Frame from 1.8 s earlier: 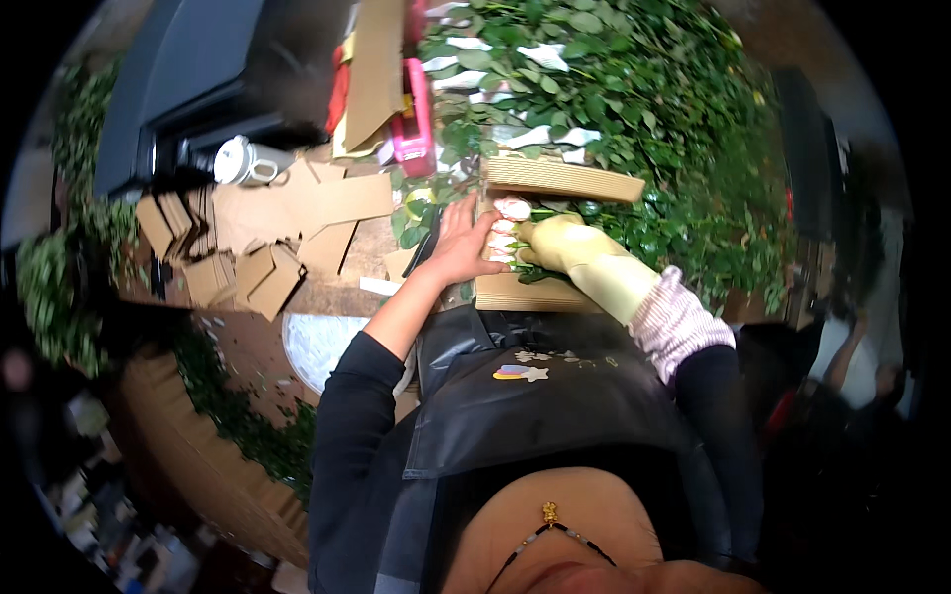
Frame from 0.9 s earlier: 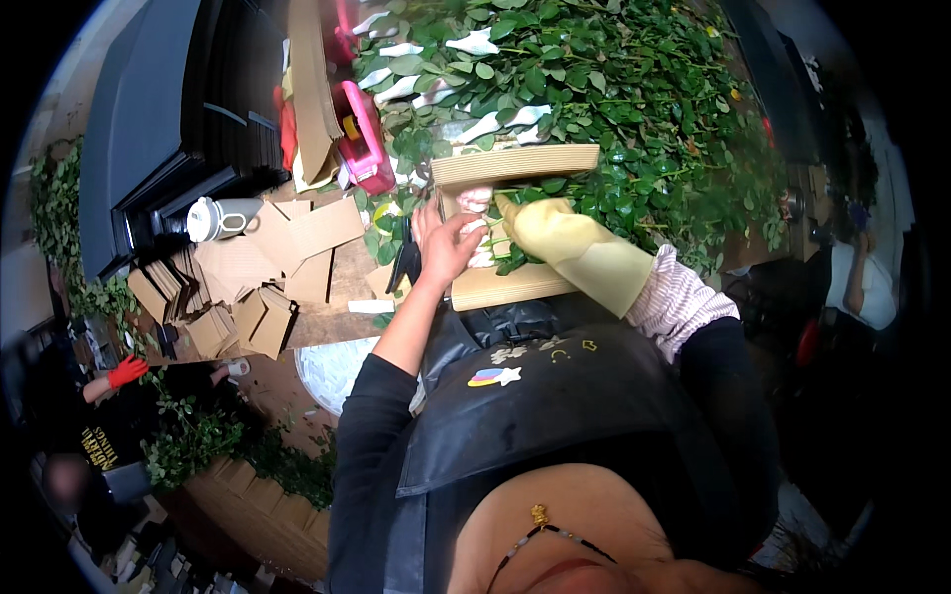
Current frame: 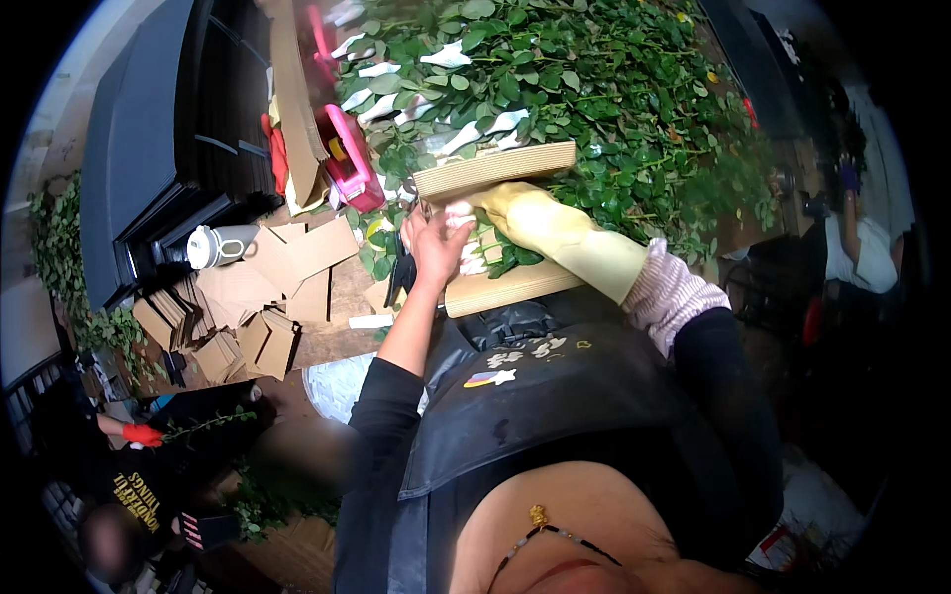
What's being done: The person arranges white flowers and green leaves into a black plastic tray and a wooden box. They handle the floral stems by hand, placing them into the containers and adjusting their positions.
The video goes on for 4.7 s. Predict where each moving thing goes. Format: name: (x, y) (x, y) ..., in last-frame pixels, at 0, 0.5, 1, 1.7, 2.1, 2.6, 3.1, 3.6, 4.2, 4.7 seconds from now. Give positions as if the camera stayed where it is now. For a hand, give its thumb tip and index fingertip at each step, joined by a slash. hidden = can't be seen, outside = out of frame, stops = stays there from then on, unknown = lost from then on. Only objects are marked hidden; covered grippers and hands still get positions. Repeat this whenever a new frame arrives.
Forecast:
long corrugated cardboard sheet: (294, 97) (294, 97) (294, 97) (368, 74) (503, 115) (490, 160) stops
small cardboard rectangle: (322, 248) (322, 248) (322, 248) (322, 248) (322, 248) (322, 248) (322, 248) (315, 249) (480, 238) (472, 232)
left hand: (471, 229)/(450, 213) (470, 230)/(449, 215) (395, 193)/(366, 190) (473, 249)/(465, 235) (449, 237)/(440, 253) (483, 250)/(481, 231) (495, 253)/(485, 221) (508, 237)/(498, 198) (505, 249)/(502, 208) (433, 250)/(428, 216)
right hand: (487, 215)/(475, 203) (476, 231)/(462, 219) (509, 215)/(492, 188) (497, 189)/(485, 182) (570, 218)/(575, 219) (513, 263)/(510, 251) (458, 198)/(450, 171) (338, 255)/(313, 222) (487, 244)/(491, 246) (488, 234)/(502, 248)

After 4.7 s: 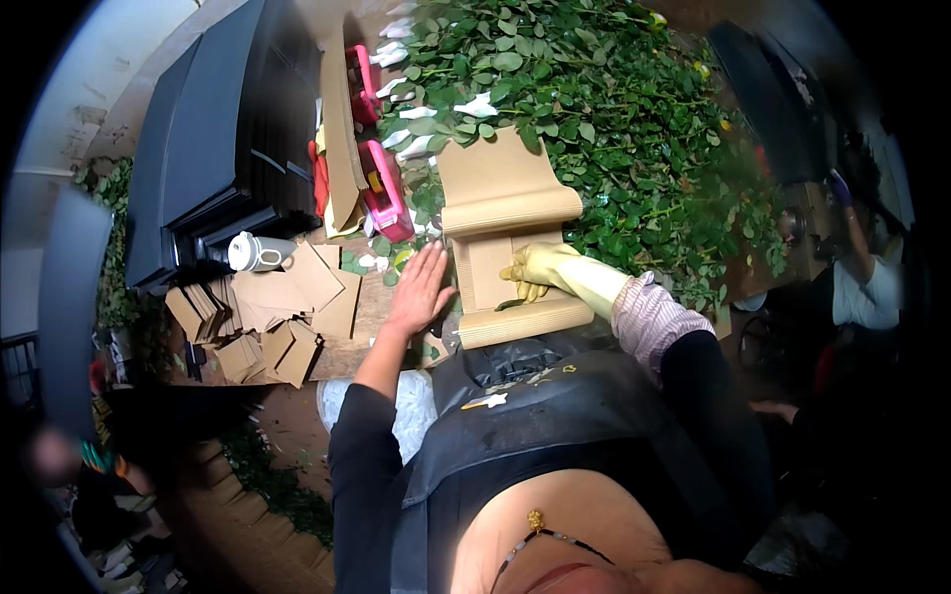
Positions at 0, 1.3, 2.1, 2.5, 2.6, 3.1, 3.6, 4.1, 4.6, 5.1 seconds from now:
leafy long-stemmed rose: hidden hidden hidden hidden (610, 121) (645, 118) (649, 92) (580, 112) (570, 278) (543, 297)
leafy long-stemmed rose: hidden hidden hidden hidden hidden (635, 144) (647, 170) (562, 178) (567, 172) (567, 172)
left hand: (455, 283)/(452, 251) (477, 284)/(484, 273) (480, 284)/(484, 273) (476, 286)/(484, 272) (474, 287)/(484, 271) (474, 284)/(482, 271) (482, 281)/(487, 269) (488, 291)/(488, 271) (493, 305)/(481, 255) (484, 311)/(490, 292)
right hand: (506, 273)/(518, 287) (706, 164)/(710, 147) (636, 154)/(630, 148) (682, 130)/(675, 122) (656, 137)/(652, 130) (694, 143)/(696, 131) (701, 135)/(697, 96) (615, 145)/(607, 87) (629, 269)/(613, 265) (626, 228)/(618, 210)

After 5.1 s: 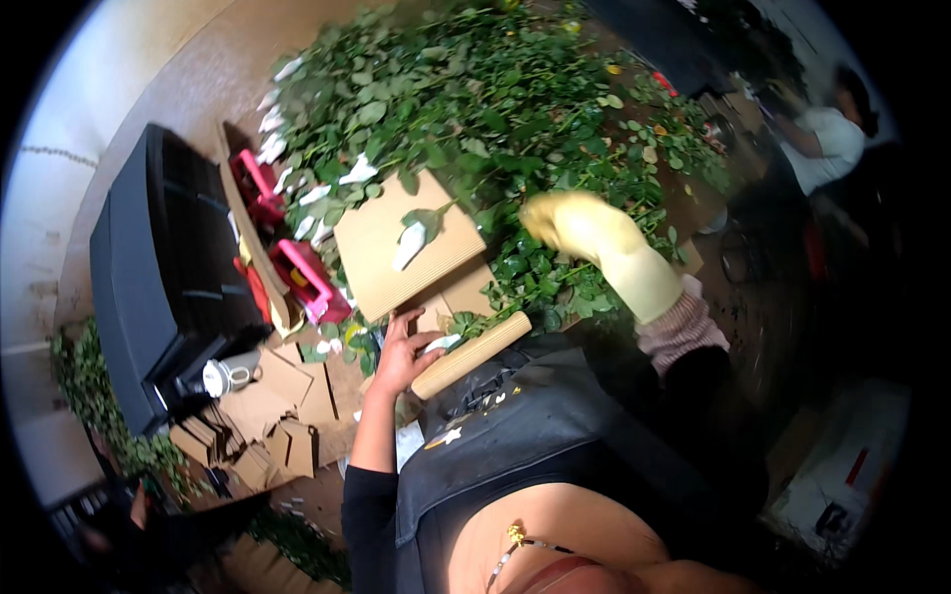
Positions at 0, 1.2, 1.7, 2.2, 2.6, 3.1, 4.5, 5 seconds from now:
leafy long-stemmed rose: (456, 202) (493, 304) stops
leafy long-stemmed rose: hidden hidden (513, 181) (467, 273) (489, 286) hidden (482, 287) (482, 287)
leafy long-stemmed rose: hidden hidden hidden hidden hidden (407, 124) (409, 224) (480, 273)
left hand: (441, 354)/(440, 334) (442, 352)/(434, 316) (432, 335)/(432, 321) (434, 335)/(418, 313) (438, 335)/(422, 308) (429, 326)/(422, 314) (427, 319)/(420, 305) (430, 317)/(409, 295)
right hand: (539, 224)/(525, 209) (557, 291)/(550, 282) (521, 157)/(513, 136) (523, 237)/(530, 232) (520, 260)/(517, 251) (435, 110)/(430, 101) (517, 187)/(480, 186) (526, 267)/(518, 260)

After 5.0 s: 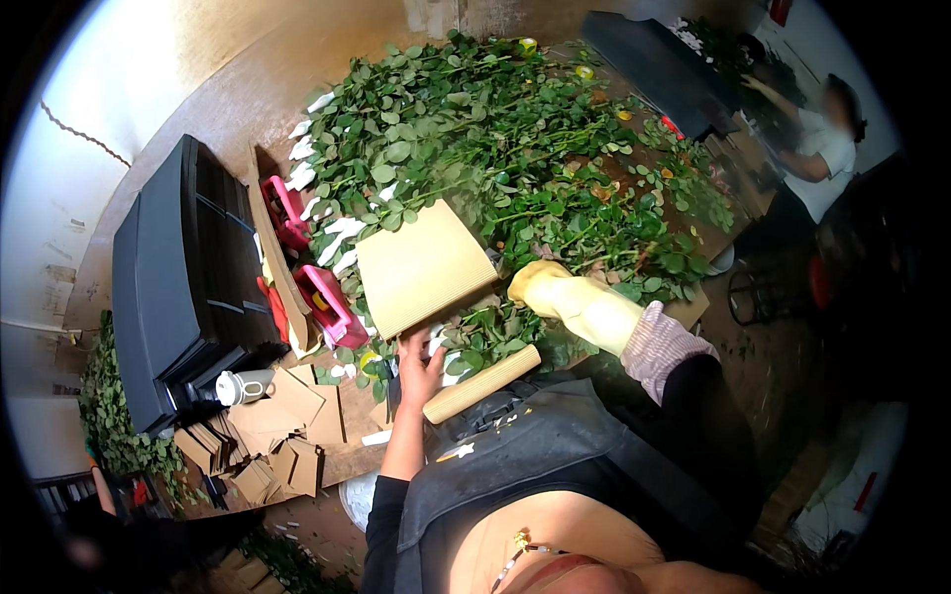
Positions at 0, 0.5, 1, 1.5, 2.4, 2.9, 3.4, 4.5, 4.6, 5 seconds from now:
leafy long-stemmed rose: hidden (491, 215) (551, 163) (486, 288) (462, 303) (462, 311) (457, 318) hidden hidden hidden
bunch of white mesh bud sleeves: hidden hidden hidden hidden (432, 329) (435, 336) (439, 347) (398, 398) (399, 399) (427, 394)
left hand: (443, 350)/(425, 326) (441, 353)/(422, 329) (446, 347)/(426, 330) (452, 339)/(431, 328) (410, 335)/(415, 341) (418, 338)/(421, 343) (421, 348)/(418, 357) (393, 382)/(399, 388) (410, 388)/(405, 390) (442, 380)/(445, 378)
right hand: (537, 305)/(530, 298) (502, 228)/(499, 214) (658, 190)/(642, 178) (576, 270)/(553, 237) (461, 316)/(467, 305) (459, 325)/(464, 306) (467, 342)/(470, 312) (468, 348)/(468, 317) (463, 344)/(465, 315) (475, 369)/(471, 361)

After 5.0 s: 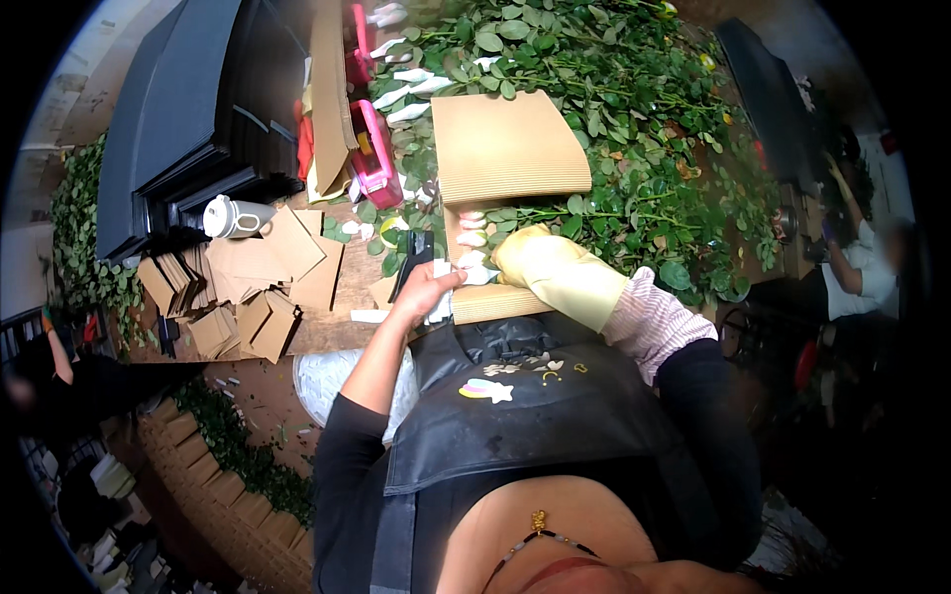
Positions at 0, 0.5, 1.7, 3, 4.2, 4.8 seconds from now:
long corrugated cardboard sheet: (513, 168) (513, 168) (513, 168) (513, 168) (513, 168) (506, 146)
bunch of white mesh bud sleeves: (441, 285) (370, 352) hidden hidden hidden hidden
left hand: (464, 275)/(466, 275) (385, 348)/(382, 350) (485, 279)/(459, 231) (481, 250)/(455, 222) (473, 232)/(463, 211) (471, 233)/(462, 209)
right hand: (510, 278)/(505, 267) (514, 268)/(520, 259) (506, 264)/(500, 256) (495, 232)/(497, 224) (478, 219)/(481, 212) (598, 143)/(582, 121)

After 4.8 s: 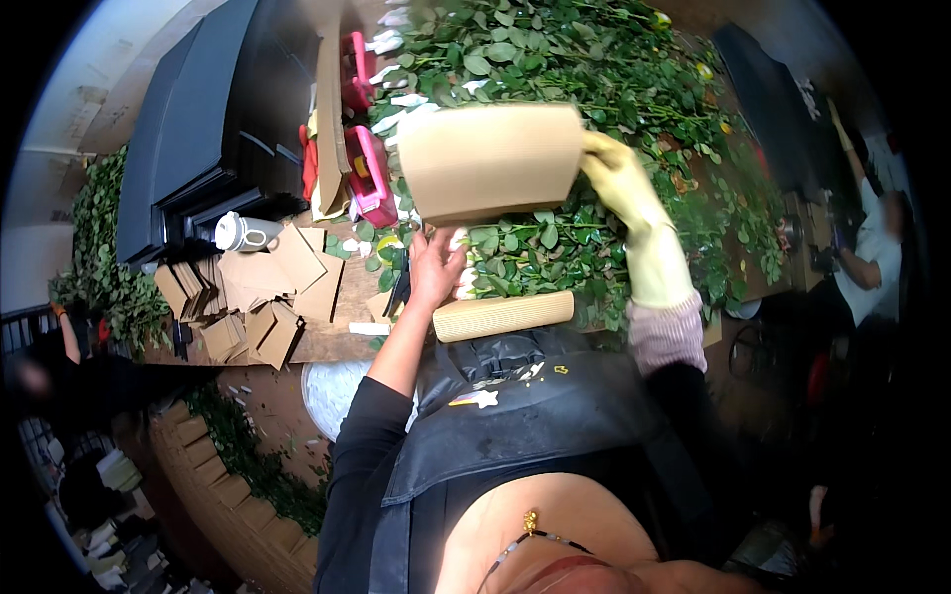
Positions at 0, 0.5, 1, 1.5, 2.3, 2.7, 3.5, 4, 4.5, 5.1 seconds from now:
long corrugated cardboard sheet: (490, 166) (501, 294) (510, 295) (512, 295) (512, 294) (506, 295) (497, 279) stops
small cardboard rectangle: (296, 260) (296, 260) (296, 260) (296, 260) (478, 259) (480, 258) (472, 258) stops
leafy long-stemmed rose: hidden hidden hidden hidden hidden hidden (532, 107) (529, 224) (545, 278) (545, 278)
leafy long-stemmed rose: hidden hidden hidden hidden hidden hidden hidden (540, 165) (540, 165) (523, 182)
left hand: (463, 251)/(454, 228) (422, 246)/(420, 246) (502, 288)/(508, 233) (514, 271)/(517, 223) (501, 261)/(518, 235) (468, 280)/(471, 237) (467, 284)/(469, 269) (468, 298)/(466, 254) (470, 303)/(475, 279) (471, 310)/(478, 291)
right hand: (576, 158)/(560, 138) (521, 281)/(508, 236) (504, 330)/(486, 289) (348, 271)/(330, 262) (501, 263)/(507, 267) (498, 262)/(509, 269) (547, 96)/(549, 85) (661, 240)/(646, 222) (623, 266)/(623, 252) (589, 206)/(586, 198)

